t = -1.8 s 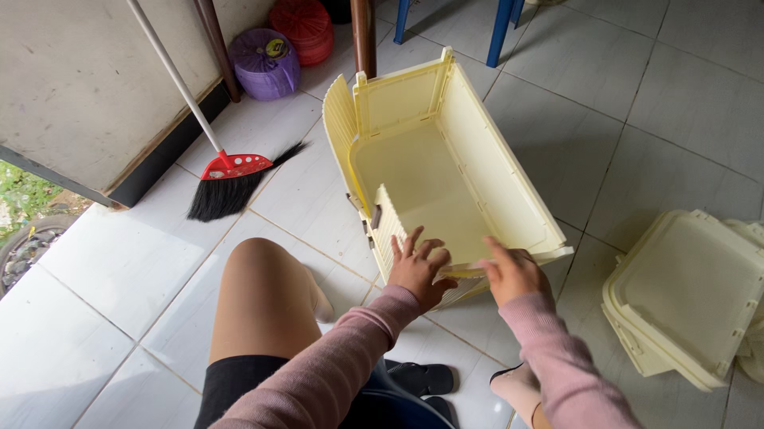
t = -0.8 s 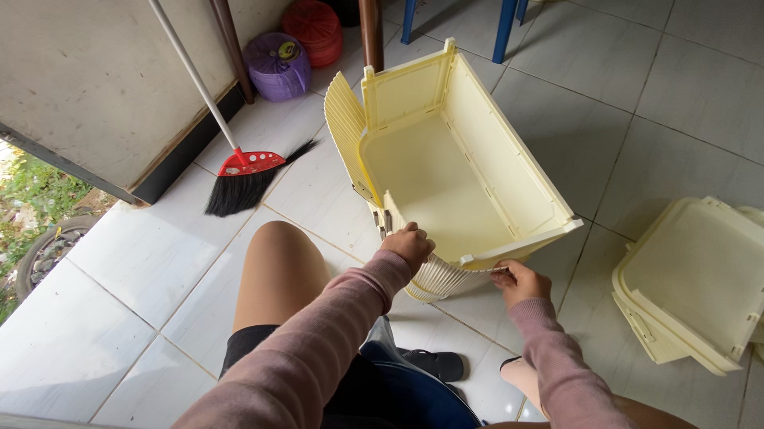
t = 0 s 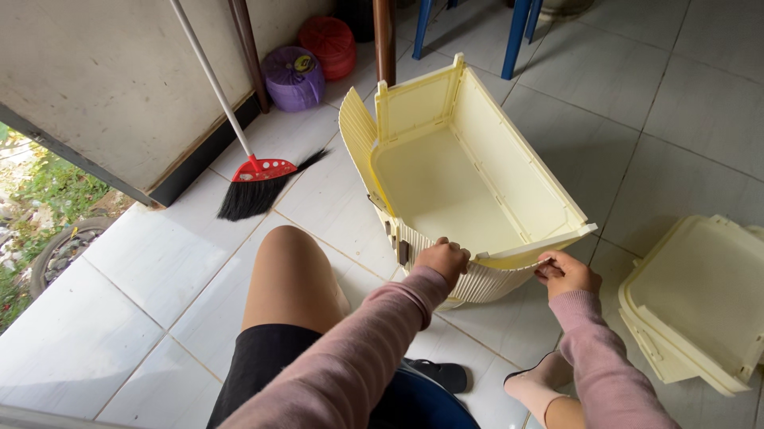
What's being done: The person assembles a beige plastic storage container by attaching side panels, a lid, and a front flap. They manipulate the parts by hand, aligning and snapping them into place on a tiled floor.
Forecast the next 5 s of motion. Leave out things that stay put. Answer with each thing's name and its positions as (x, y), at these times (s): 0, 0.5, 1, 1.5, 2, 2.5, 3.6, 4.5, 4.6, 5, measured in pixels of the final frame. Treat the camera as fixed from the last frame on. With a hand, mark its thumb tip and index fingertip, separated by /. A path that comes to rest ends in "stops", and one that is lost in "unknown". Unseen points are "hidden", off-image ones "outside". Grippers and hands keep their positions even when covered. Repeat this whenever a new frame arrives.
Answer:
ribbed door with brown handle: (466, 276) (475, 268) (533, 178) (542, 161) (535, 165) (512, 176) (538, 183) (601, 168) (610, 170) (639, 177)
left hand: (461, 265)/(462, 268) (484, 262)/(495, 253) (549, 191)/(568, 179) (560, 164)/(576, 147) (555, 165)/(564, 146) (536, 169)/(528, 161) (540, 164)/(529, 160) (541, 153)/(533, 140) (542, 154)/(534, 143) (576, 152)/(572, 139)
right hand: (543, 264)/(537, 257) (516, 254)/(566, 237) (593, 161)/(632, 131) (594, 142)/(601, 123) (588, 138)/(590, 123) (567, 162)/(577, 149) (575, 162)/(592, 142) (669, 165)/(667, 158) (680, 167)/(679, 160) (710, 168)/(706, 163)

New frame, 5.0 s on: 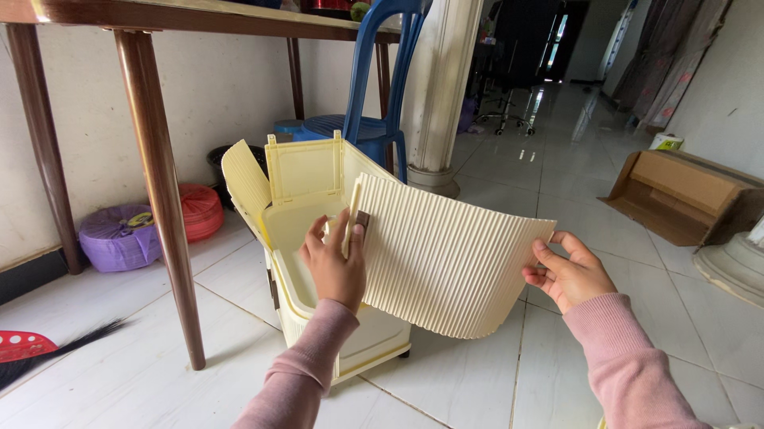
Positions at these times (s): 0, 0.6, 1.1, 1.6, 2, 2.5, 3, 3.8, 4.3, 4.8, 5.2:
beige wheeled storage cabinet: (332, 262) (332, 262) (332, 262) (332, 262) (332, 262) (332, 262) (332, 262) (341, 270) (360, 291) (358, 297) (407, 273)
ribbed door with brown handle: (448, 260) (580, 314) outside outside outside outside hidden hidden hidden hidden hidden
ribbed door with brown handle: (246, 188) (246, 188) (246, 188) (246, 188) (246, 188) (246, 188) (246, 188) (246, 188) (287, 283) (340, 276) (447, 284)
left hand: (356, 231)/(347, 213) (478, 287)/(468, 252) (632, 414)/(613, 375) outside outside (588, 415)/(567, 386) (361, 285)/(350, 285) (362, 345)/(360, 328) (211, 300)/(183, 277) (261, 312)/(244, 283) (349, 365)/(338, 315)
right hand: (539, 243)/(535, 240) (689, 292)/(685, 284) outside outside outside outside (478, 312)/(483, 306) (319, 313)/(310, 297) (320, 323)/(327, 293) (358, 337)/(361, 330) (471, 320)/(475, 306)

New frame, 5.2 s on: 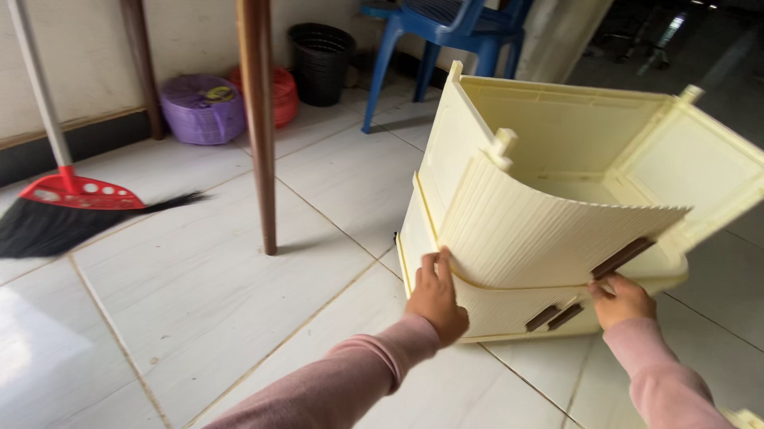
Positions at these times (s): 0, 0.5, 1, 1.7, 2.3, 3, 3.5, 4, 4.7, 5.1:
beige wheeled storage cabinet: (537, 220) (586, 230) (591, 217) (575, 232) (573, 233) (578, 242) (557, 234) (503, 238) stops
ribbed door with brown handle: (549, 238) (600, 261) (589, 259) (549, 261) (562, 270) (587, 261) (590, 259) (576, 256) (564, 244) (541, 238)
left hand: (449, 308)/(441, 250) (535, 265)/(520, 239) (514, 266)/(480, 223) (464, 176)/(450, 174) (455, 219)/(447, 215) (466, 272)/(460, 261) (490, 282)/(482, 279) (476, 282)/(478, 273) (450, 269)/(451, 264) (429, 258)/(430, 255)
right hand: (589, 290)/(597, 275) (641, 295)/(666, 274) (637, 288)/(667, 271) (566, 305)/(619, 292) (581, 326)/(635, 305) (599, 325)/(678, 320) (606, 306)/(662, 283) (602, 304)/(664, 269) (575, 293)/(654, 289) (567, 300)/(633, 291)

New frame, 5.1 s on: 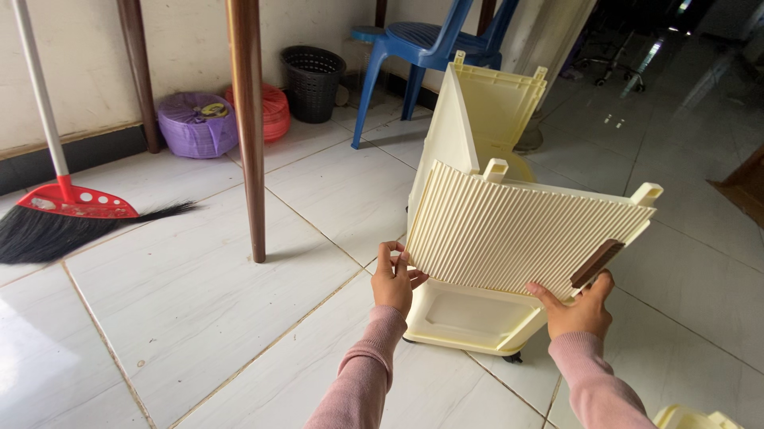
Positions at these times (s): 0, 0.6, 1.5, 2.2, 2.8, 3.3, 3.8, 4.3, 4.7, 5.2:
ribbed door with brown handle: (516, 236) (485, 229) (433, 218) (380, 223) (314, 213) (448, 95) outside outside outside outside
left hand: (404, 253)/(406, 249) (380, 239)/(382, 237) (331, 234)/(334, 231) (288, 237)/(292, 233) (234, 236)/(245, 228) (262, 141)/(271, 129) (571, 174)/(565, 154) outside outside outside
right hand: (531, 288)/(589, 277) (516, 290)/(560, 296) (483, 281)/(510, 289) (445, 272)/(465, 278) (394, 262)/(413, 262) (515, 231)/(530, 245) outside outside outside outside

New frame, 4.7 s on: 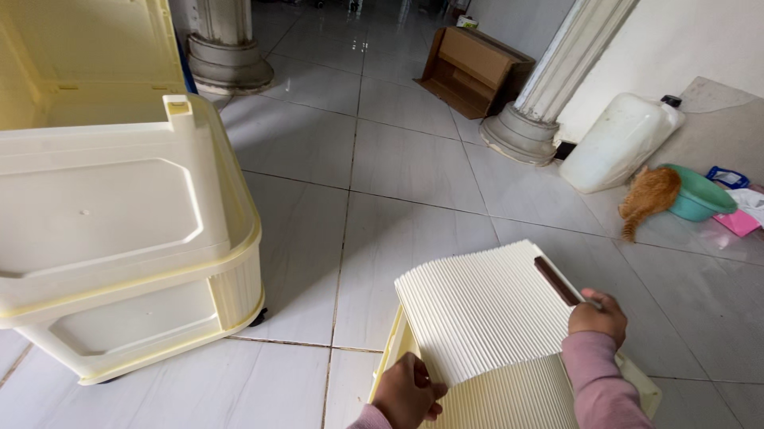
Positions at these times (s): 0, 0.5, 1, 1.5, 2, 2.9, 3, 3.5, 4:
beige wheeled storage cabinet: (107, 197) (107, 197) (107, 197) (126, 181) outside outside outside outside outside
ribbed door with brown handle: (487, 312) (490, 327) (483, 294) hidden hidden hidden hidden hidden hidden
beige side panel with pegs: (95, 42) (95, 42) (95, 42) (95, 42) (95, 42) (95, 42) (95, 42) (95, 42) (302, 211)
left hand: (442, 386)/(427, 379) (457, 383)/(435, 362) (345, 240)/(322, 200) (188, 150)/(126, 86) outside outside outside (34, 226)/outside (190, 256)/(195, 233)
right hand: (590, 312)/(581, 295) (574, 350)/(596, 352) (377, 232)/(377, 211) (198, 190)/(217, 173) (15, 305)/(62, 291) (22, 383)/(73, 355) (29, 401)/(51, 370) (96, 186)/(105, 140) (213, 142)/(229, 164)

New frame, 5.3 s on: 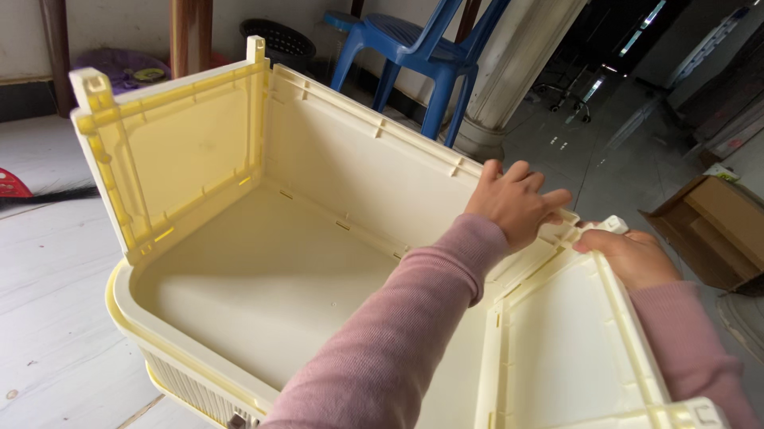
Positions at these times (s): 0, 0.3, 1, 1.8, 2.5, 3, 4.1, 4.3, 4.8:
beige side panel with pegs: (567, 346) (576, 336) (564, 337) (564, 337) (540, 321) (538, 323) (522, 318) (541, 327) (444, 353)
left hand: (556, 220)/(563, 209) (561, 227)/(565, 210) (476, 295)/(484, 248) (463, 298)/(471, 246) (462, 300)/(470, 251) (461, 299)/(468, 250) (442, 297)/(457, 244) (412, 272)/(425, 230) (391, 227)/(411, 227)
right hand: (583, 240)/(577, 237) (587, 237)/(583, 231) (580, 255)/(575, 263) (589, 271)/(593, 254) (564, 263)/(579, 278) (562, 272)/(558, 270) (530, 274)/(526, 272) (557, 283)/(550, 271) (409, 274)/(452, 259)

